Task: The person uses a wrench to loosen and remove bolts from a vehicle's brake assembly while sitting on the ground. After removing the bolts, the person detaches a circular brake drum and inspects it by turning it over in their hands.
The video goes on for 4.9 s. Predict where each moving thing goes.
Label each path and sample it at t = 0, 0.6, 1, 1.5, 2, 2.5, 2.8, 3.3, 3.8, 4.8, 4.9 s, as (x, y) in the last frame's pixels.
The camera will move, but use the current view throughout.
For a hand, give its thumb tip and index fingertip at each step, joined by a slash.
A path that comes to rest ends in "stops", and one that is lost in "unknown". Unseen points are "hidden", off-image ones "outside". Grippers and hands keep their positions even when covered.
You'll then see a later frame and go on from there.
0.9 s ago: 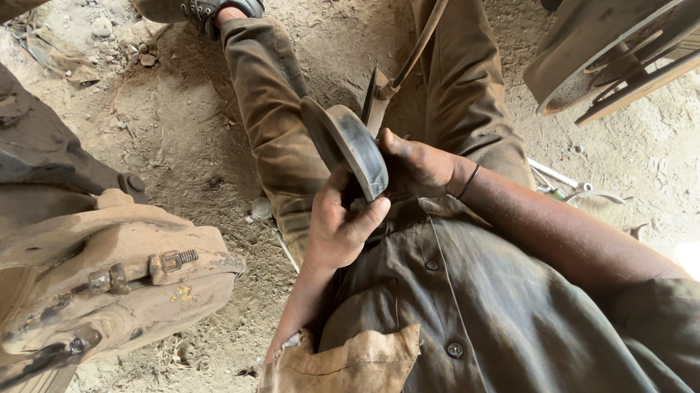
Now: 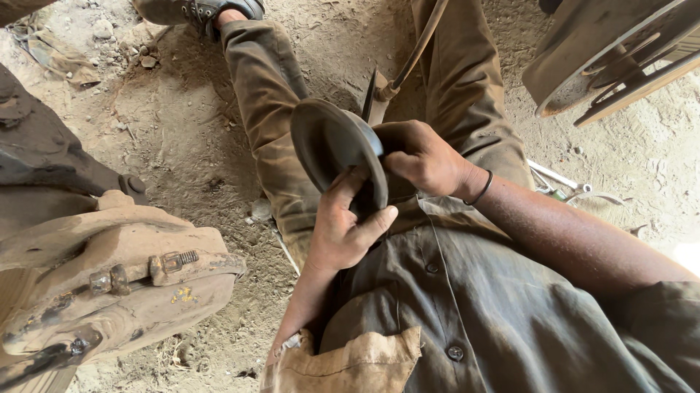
round dark grey dish-shaped brake drum: (339, 154) (343, 152) (337, 161) (336, 158) (332, 169) (344, 162) (347, 156) (363, 151) (359, 149) (460, 181) (556, 197)
left hand: (392, 211)/(380, 176) (380, 209)/(370, 184) (385, 219)/(372, 176) (381, 207)/(365, 180) (308, 167)/(315, 149) (311, 163)/(336, 148) (302, 162)/(329, 148) (306, 167)/(332, 156) (304, 163)/(312, 143) (322, 164)/(319, 150) (333, 165)/(331, 154)
right hand: (391, 164)/(358, 142) (378, 169)/(358, 142) (382, 172)/(360, 152) (378, 182)/(360, 149) (377, 207)/(354, 138) (376, 203)/(369, 110) (374, 183)/(376, 101) (398, 131)/(380, 109) (417, 123)/(393, 119) (482, 190)/(484, 179) (553, 202)/(556, 198)

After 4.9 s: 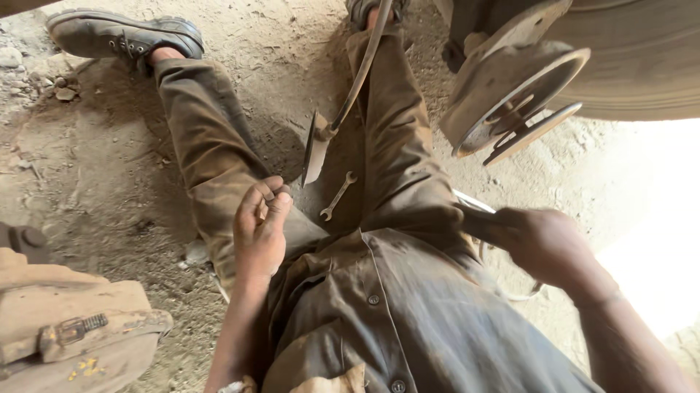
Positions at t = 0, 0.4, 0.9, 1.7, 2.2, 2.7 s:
round dark grey dish-shaped brake drum: (489, 226) (546, 311) stops
left hand: (285, 196)/(283, 185) (326, 192)/(326, 184) (355, 199)/(352, 191) (367, 206)/(364, 197) (351, 201)/(347, 192) (367, 198)/(364, 188)
right hand: (487, 227)/(489, 223) (542, 182)/(552, 150) (449, 190)/(476, 147) (468, 180)/(491, 148) (537, 142)/(584, 114) (482, 169)/(488, 150)

